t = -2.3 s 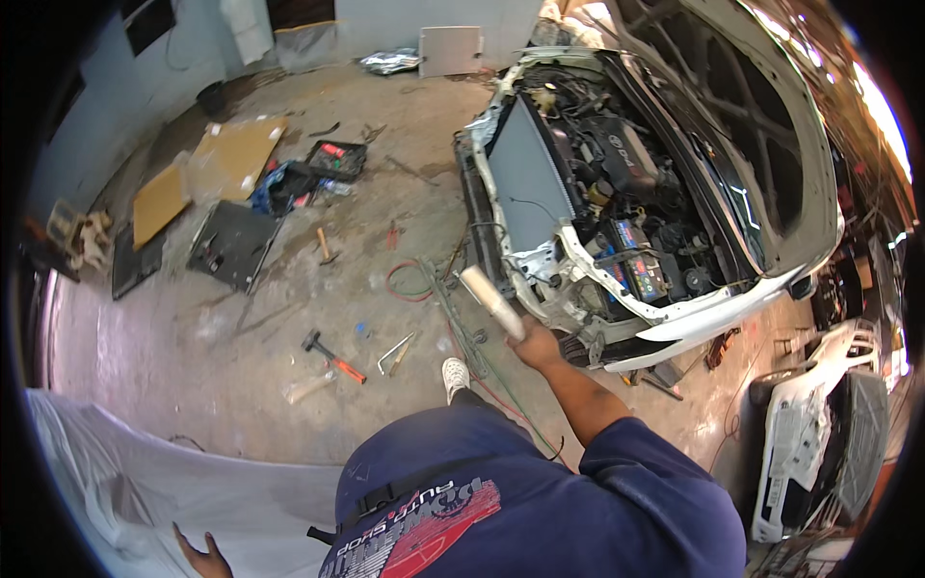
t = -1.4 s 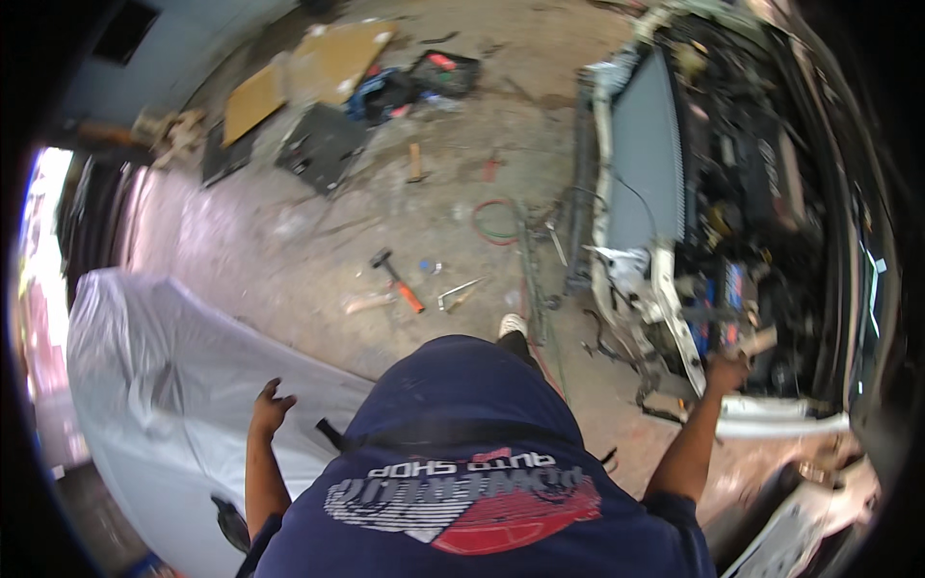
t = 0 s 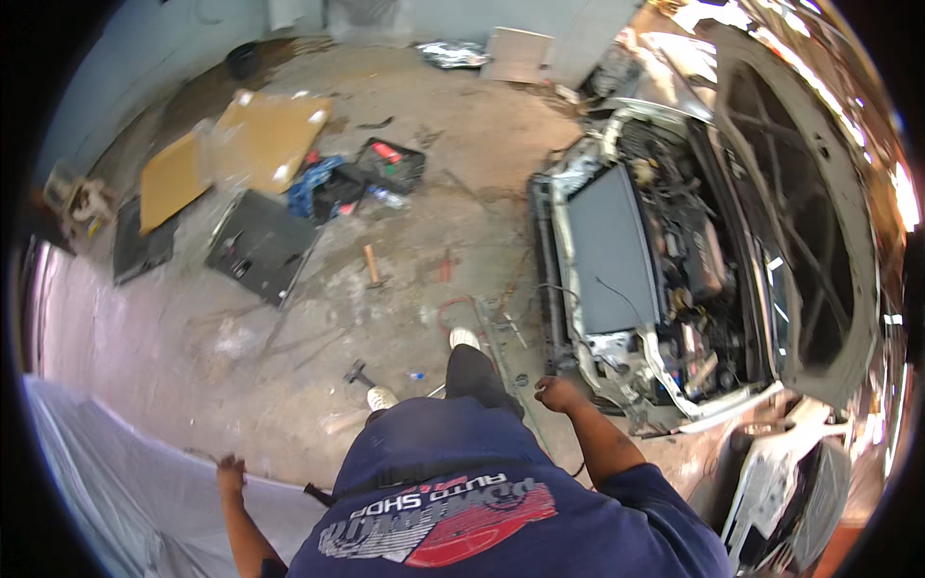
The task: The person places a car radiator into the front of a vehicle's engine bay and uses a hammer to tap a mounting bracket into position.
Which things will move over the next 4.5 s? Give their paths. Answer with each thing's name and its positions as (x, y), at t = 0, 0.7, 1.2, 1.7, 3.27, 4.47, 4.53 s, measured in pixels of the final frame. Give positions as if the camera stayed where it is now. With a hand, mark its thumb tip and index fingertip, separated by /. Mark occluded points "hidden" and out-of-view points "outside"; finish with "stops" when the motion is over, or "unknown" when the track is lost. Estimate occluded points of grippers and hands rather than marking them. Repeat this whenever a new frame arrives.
left hand: (249, 463)/(239, 453) (306, 419)/(297, 419) (283, 344)/(273, 348) (232, 309)/(225, 312) (246, 271)/(243, 271) (257, 223)/(256, 223) (262, 219)/(262, 218)
right hand: (538, 397)/(539, 387) (532, 248)/(532, 248) (498, 276)/(497, 275) (486, 249)/(486, 252) (493, 320)/(491, 320) (497, 323)/(494, 328) (500, 327)/(498, 332)

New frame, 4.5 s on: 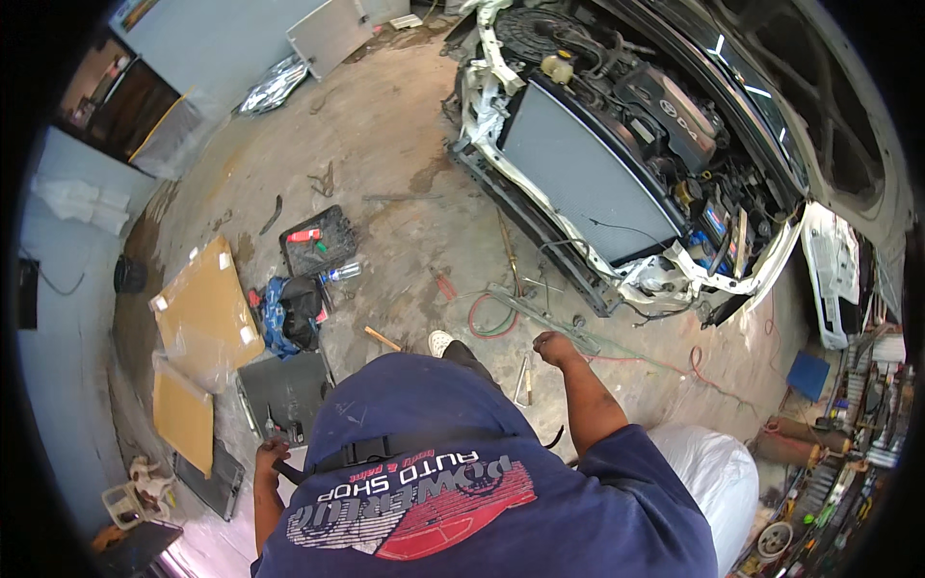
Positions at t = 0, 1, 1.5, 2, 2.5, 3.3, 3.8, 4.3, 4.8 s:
left hand: (285, 441)/(282, 435) (263, 224)/(263, 221) (390, 95)/(393, 88) (487, 36)/(475, 18) (474, 37)/(456, 34) (511, 39)/(476, 36) (375, 218)/(361, 227) (339, 246)/(337, 266) (349, 208)/(352, 218)
right hand: (534, 346)/(535, 348) (517, 288)/(518, 291) (612, 207)/(613, 207) (658, 116)/(661, 111) (655, 89)/(657, 83) (552, 50)/(550, 51) outside (239, 89)/(244, 97) (345, 135)/(343, 140)

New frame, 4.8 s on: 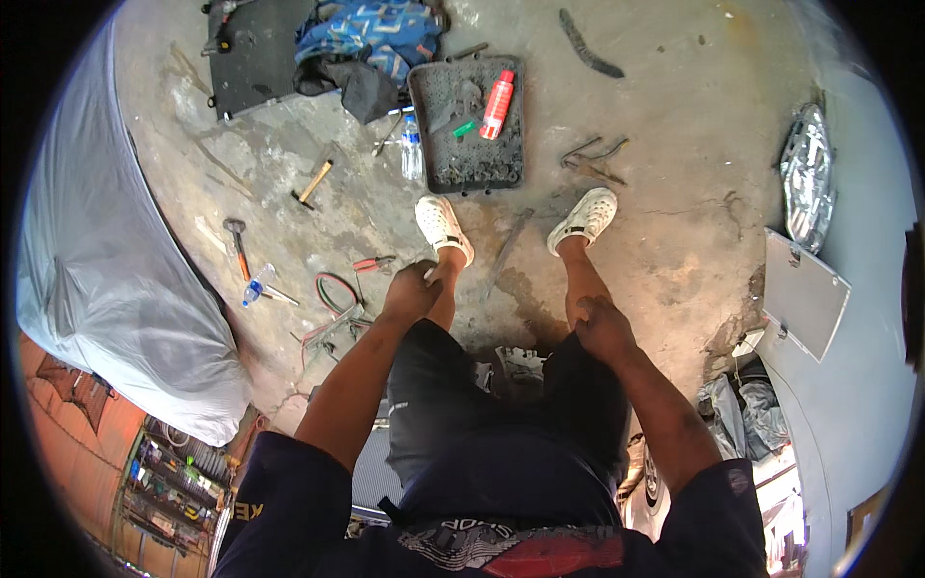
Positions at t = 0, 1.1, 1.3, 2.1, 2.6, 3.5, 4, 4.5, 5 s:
silver condenser radiator: (804, 293) (804, 293) (804, 293) (804, 293) (804, 293) (804, 293) (804, 295) (791, 266) (786, 270)
left hand: (439, 275)/(432, 260) (450, 203)/(455, 198) (430, 232)/(441, 232) (445, 222)/(451, 216) (525, 306)/(520, 307) (786, 362)/(785, 343) (840, 312)/(847, 301) (825, 300)/(833, 285) (809, 321)/(811, 313)
right hand: (580, 322)/(584, 302) (503, 178)/(498, 170) (482, 204)/(476, 191) (510, 173)/(515, 166) (521, 326)/(519, 304) (638, 434)/(634, 424) (668, 427)/(660, 421) (715, 463)/(707, 459) (756, 408)/(748, 398)

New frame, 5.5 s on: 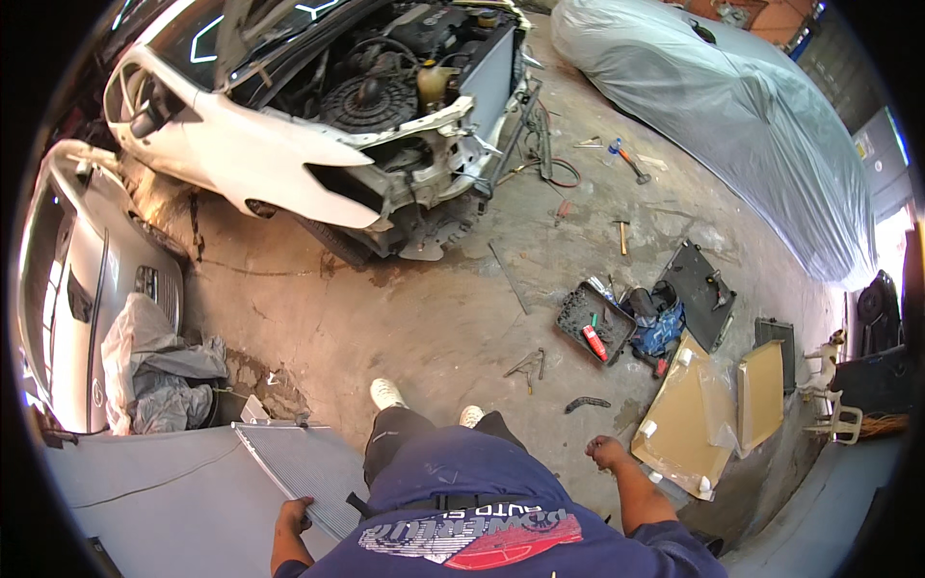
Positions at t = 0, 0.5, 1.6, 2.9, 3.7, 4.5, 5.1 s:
silver condenser radiator: (306, 470) (353, 424) (465, 333) (570, 267) (576, 259) (585, 259) (592, 232)
left hand: (311, 496)/(309, 502) (361, 478)/(348, 474) (516, 317)/(501, 336) (614, 227)/(618, 239) (641, 233)/(648, 244) (680, 234)/(687, 247) (677, 213)/(682, 224)
right hand: (581, 452)/(584, 448) (595, 324)/(599, 323) (610, 147)/(613, 145) (523, 98)/(524, 100) (528, 105)/(523, 105) (527, 105)/(528, 108) (531, 142)/(525, 143)

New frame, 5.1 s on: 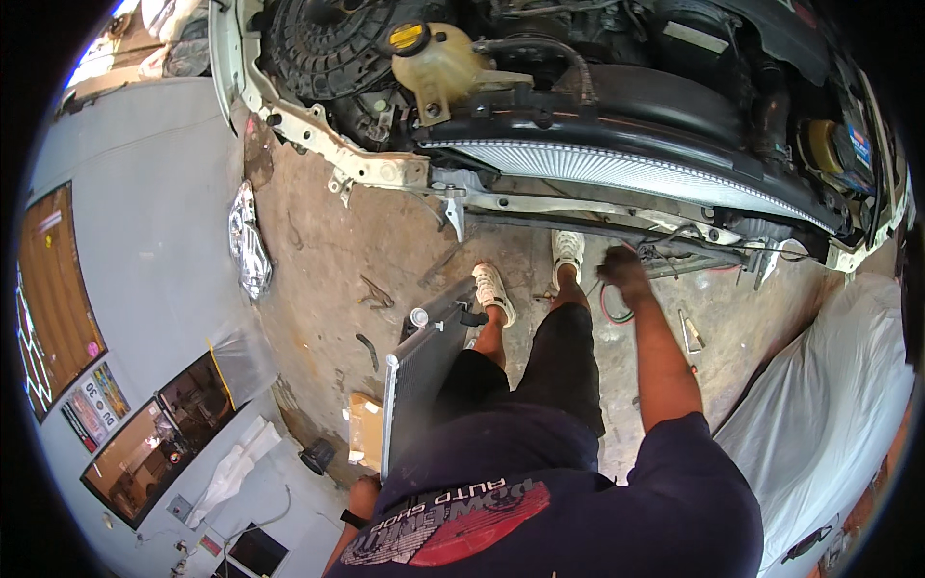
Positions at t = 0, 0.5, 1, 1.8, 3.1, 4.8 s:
silver condenser radiator: (425, 373) (408, 397) (398, 409) (390, 404) (539, 441) (747, 336)
thin black cable: (752, 250) (752, 250) hidden hidden hidden (815, 290)
left hand: (388, 484)/(379, 484) (383, 499)/(377, 502) (397, 498)/(389, 502) (377, 476)/(373, 474) (400, 483)/(379, 456) (640, 417)/(602, 376)
right hand: (604, 264)/(604, 253) (517, 202)/(519, 202) (499, 209)/(521, 198) (529, 327)/(537, 318) (502, 475)/(523, 405) (843, 348)/(845, 321)

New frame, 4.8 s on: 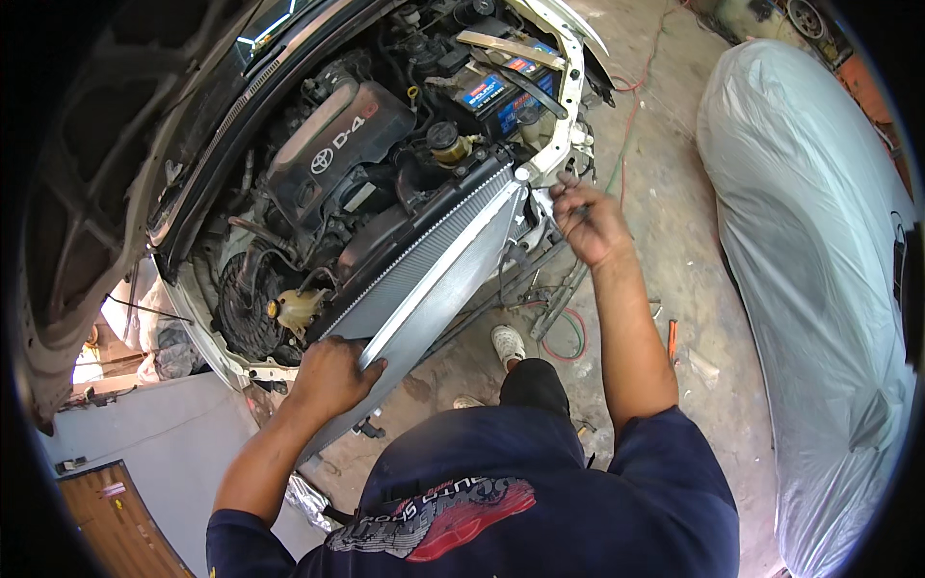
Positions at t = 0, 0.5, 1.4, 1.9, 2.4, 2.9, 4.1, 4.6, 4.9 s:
silver condenser radiator: (431, 289) (446, 276) (457, 266) (469, 276) (445, 258) (446, 251) (451, 252) stops
thin black cable: (556, 188) (591, 202) (627, 175) (613, 148) (600, 152) (594, 160) (584, 159) (521, 174) hidden
left hand: (380, 365)/(355, 362) (379, 342)/(366, 330) (379, 331)/(366, 317) (394, 338)/(384, 323) (384, 306)/(374, 291) (374, 301)/(362, 288) (392, 300)/(381, 293) (406, 301)/(396, 295) (414, 297)/(402, 290)
right hand: (563, 188)/(553, 176) (598, 203)/(576, 189) (624, 169)/(604, 152) (617, 144)/(597, 135) (612, 150)/(590, 141) (604, 156)/(580, 149) (598, 158)/(574, 148) (547, 184)/(527, 167) (494, 238)/(474, 205)

